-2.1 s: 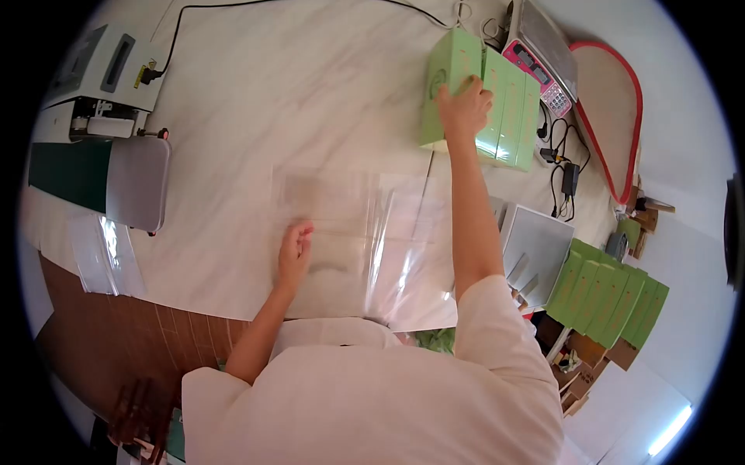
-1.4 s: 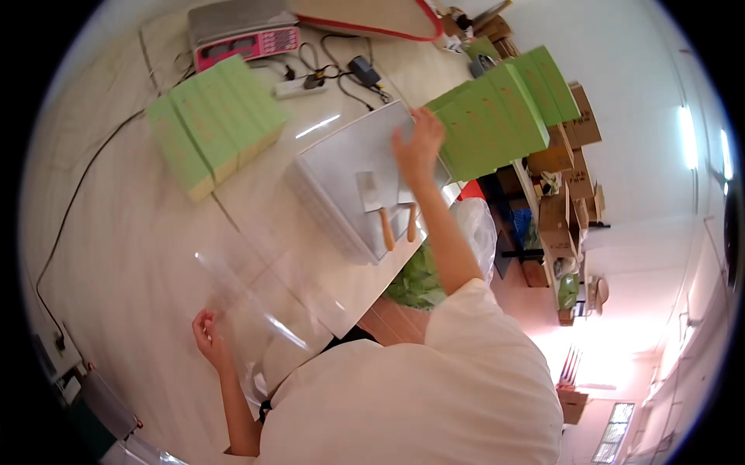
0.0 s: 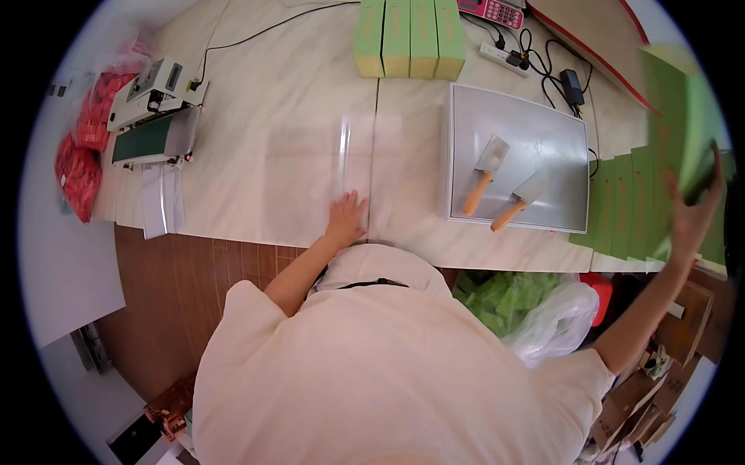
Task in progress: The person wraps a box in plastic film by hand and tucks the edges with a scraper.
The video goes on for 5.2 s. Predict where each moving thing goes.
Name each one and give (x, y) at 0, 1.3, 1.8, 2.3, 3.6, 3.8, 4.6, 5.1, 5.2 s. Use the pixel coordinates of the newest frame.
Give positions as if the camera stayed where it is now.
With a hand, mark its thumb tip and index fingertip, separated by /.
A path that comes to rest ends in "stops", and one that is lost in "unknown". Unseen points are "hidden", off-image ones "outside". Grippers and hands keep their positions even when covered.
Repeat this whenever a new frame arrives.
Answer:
long green box: (684, 134) (309, 166) (311, 166) (313, 166) (312, 171) (312, 171) (315, 169) (301, 162) (303, 163)
clear plastic film sheet: (326, 180) (326, 180) (326, 180) (322, 179) (300, 184) (299, 180) (309, 179) (299, 174) (299, 174)
left hand: (363, 230)/(365, 199) (286, 196)/(271, 177) (293, 203)/(277, 180) (278, 197)/(273, 187) (275, 214)/(274, 226) (267, 211)/(273, 227) (311, 181)/(305, 165) (320, 205)/(318, 178) (316, 214)/(312, 187)
right hand: (666, 164)/(710, 143) (297, 184)/(316, 148) (299, 184)/(309, 152) (300, 185)/(311, 153) (287, 222)/(279, 197) (280, 216)/(281, 210) (315, 232)/(320, 240) (295, 179)/(307, 149) (300, 181)/(310, 149)

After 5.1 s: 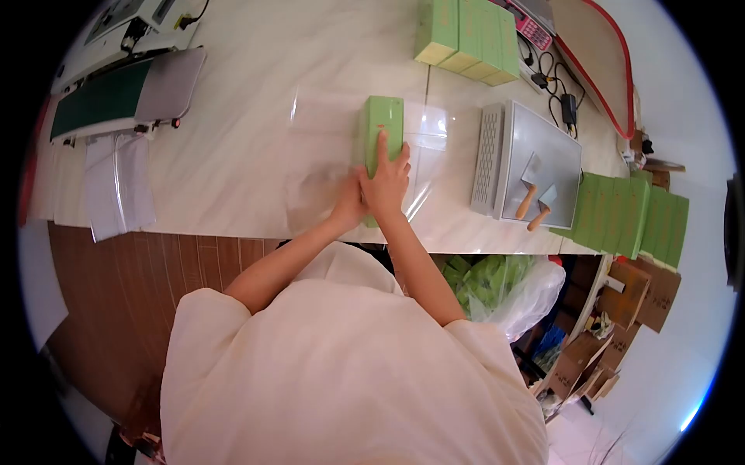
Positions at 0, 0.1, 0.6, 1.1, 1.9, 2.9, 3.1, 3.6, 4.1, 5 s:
long green box: (382, 151) (381, 153) (467, 175) (522, 112) (387, 193) (395, 193) (393, 194) stops
clear plastic film sheet: (363, 160) (363, 160) (363, 160) (364, 168) (387, 167) (391, 161) (398, 157) (394, 175) (390, 186) (398, 195)
left hand: (381, 199)/(370, 166) (374, 208)/(364, 175) (373, 210)/(384, 185) (401, 232)/(414, 221) (397, 255)/(400, 253) (376, 135)/(376, 132) (379, 146)/(381, 144) (370, 190)/(374, 184) stops
right hand: (361, 169)/(384, 136) (364, 171)/(386, 136) (474, 183)/(504, 163) (497, 157)/(539, 126) (392, 206)/(365, 192) (391, 209)/(365, 195) (390, 206)/(365, 195) (387, 214)/(379, 205) (446, 181)/(434, 166) (460, 204)/(462, 203)

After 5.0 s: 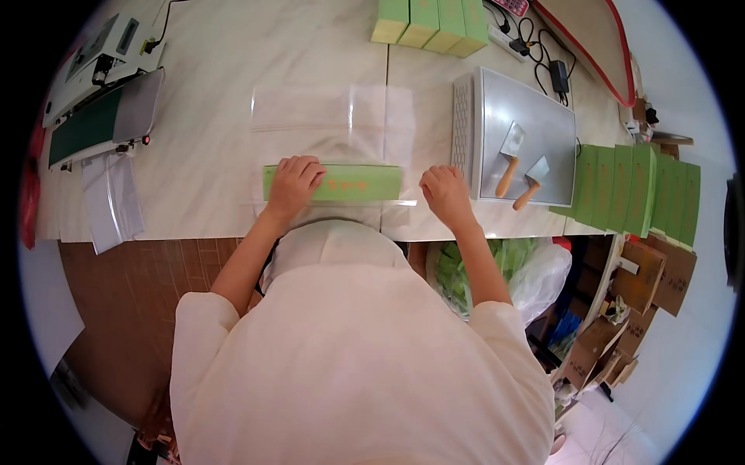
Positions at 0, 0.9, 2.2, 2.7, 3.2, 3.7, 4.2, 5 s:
left hand: (321, 176)/(319, 172) (239, 175)/(237, 172) (321, 202)/(330, 177) (319, 202)/(323, 185) (319, 202)/(322, 190) (320, 198)/(321, 192) (325, 197)/(327, 183) (315, 186)/(310, 179)
right hand: (423, 185)/(425, 184) (355, 203)/(337, 171) (358, 207)/(356, 199) (412, 176)/(408, 159) (370, 182)/(365, 174) (368, 196)/(364, 184) (417, 212)/(421, 210) (359, 190)/(361, 185)

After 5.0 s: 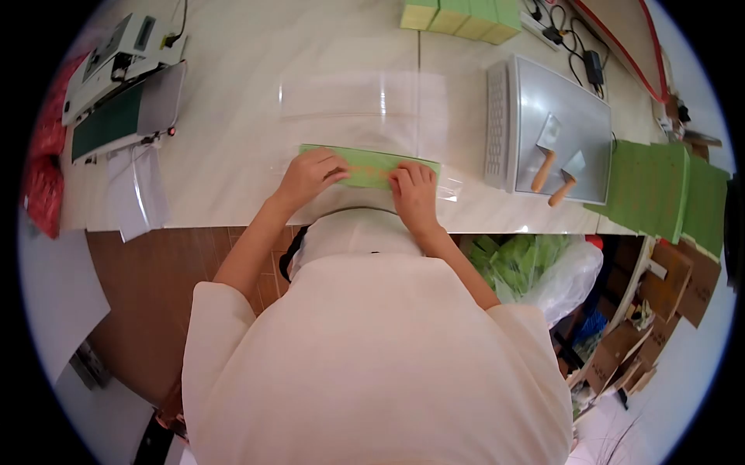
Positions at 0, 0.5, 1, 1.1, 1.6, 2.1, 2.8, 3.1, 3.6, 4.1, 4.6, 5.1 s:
left hand: (345, 176)/(340, 169) (311, 175)/(309, 167) (311, 174)/(311, 164) (312, 174)/(310, 164) (311, 173)/(311, 162) (311, 173)/(312, 160) (313, 162)/(306, 161) (312, 159)/(304, 158) (310, 159)/(303, 159) (313, 158)/(306, 157) (249, 151)/(267, 153) (294, 160)/(297, 162)
right hand: (391, 181)/(394, 176) (400, 181)/(403, 175) (429, 190)/(431, 187) (430, 190)/(432, 187) (429, 184)/(433, 182) (432, 183)/(434, 182) (430, 174)/(436, 173) (433, 172)/(440, 170) (410, 183)/(400, 141) (357, 184)/(336, 160) (357, 173)/(330, 150) (355, 174)/(335, 151)

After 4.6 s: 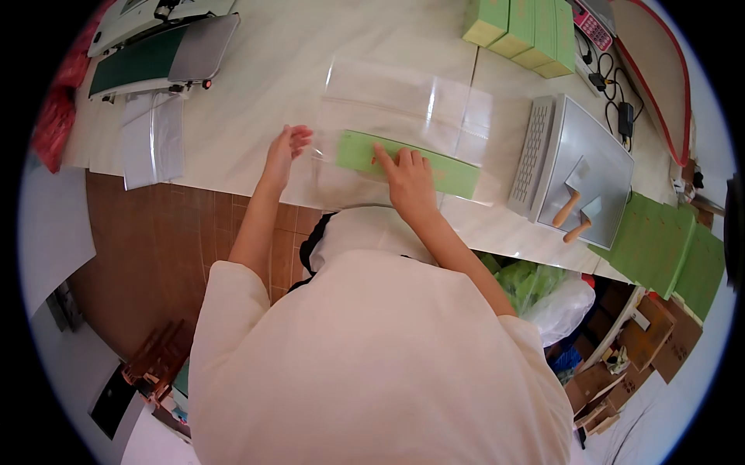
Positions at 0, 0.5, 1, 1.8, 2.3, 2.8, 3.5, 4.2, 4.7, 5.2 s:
clear plastic film sheet: (405, 165) (410, 166) (415, 168) stops
metal scraper with wooden handle: (574, 189) (574, 189) (574, 189) (574, 189) (574, 189) (574, 188) (423, 182) (450, 143) (428, 187) (464, 190)
left hand: (288, 123)/(305, 129) (336, 144)/(337, 146) (309, 118)/(304, 109) (374, 150)/(371, 134) (373, 150)/(370, 133) (375, 148)/(373, 130) (374, 149)/(370, 133) stops
right hand: (399, 172)/(379, 144) (397, 173)/(383, 146) (391, 172)/(379, 146) (404, 175)/(398, 150) (538, 199)/(546, 186) (565, 200)/(572, 208) (454, 194)/(450, 183) (473, 163)/(475, 158) (424, 219)/(432, 220) (453, 216)/(461, 224)

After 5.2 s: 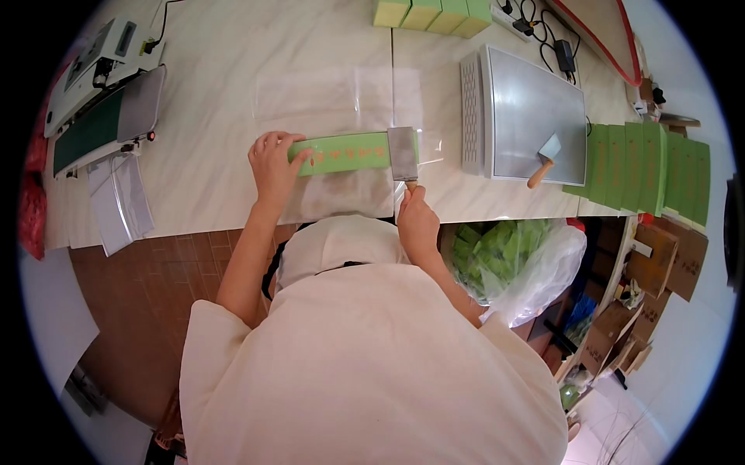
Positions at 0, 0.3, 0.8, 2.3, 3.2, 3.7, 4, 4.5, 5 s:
long green box: (350, 152) (352, 152) (349, 144) (349, 144) (349, 144) (349, 144) (349, 144) (343, 134) (312, 128)
clear plastic film sheet: (353, 153) (354, 153) (343, 155) (349, 141) (355, 142) (354, 144) (353, 145) (343, 134) (312, 128)
metal scraper with wooden handle: (405, 164) (416, 163) (431, 166) (342, 122) (267, 135) (518, 121) stops
left hand: (307, 152)/(300, 139) (307, 151)/(299, 140) (271, 158)/(255, 147) (268, 145)/(274, 152) (261, 149)/(275, 153) (258, 138)/(270, 147) (239, 147)/(253, 150) (231, 159)/(259, 150) (230, 127)/(242, 98)
right hand: (402, 193)/(413, 198) (414, 191)/(423, 197) (440, 199)/(444, 193) (370, 145)/(374, 138) (292, 158)/(302, 151) (520, 136)/(522, 142) (489, 126)/(509, 117) (327, 152)/(333, 107) (362, 163)/(386, 116)

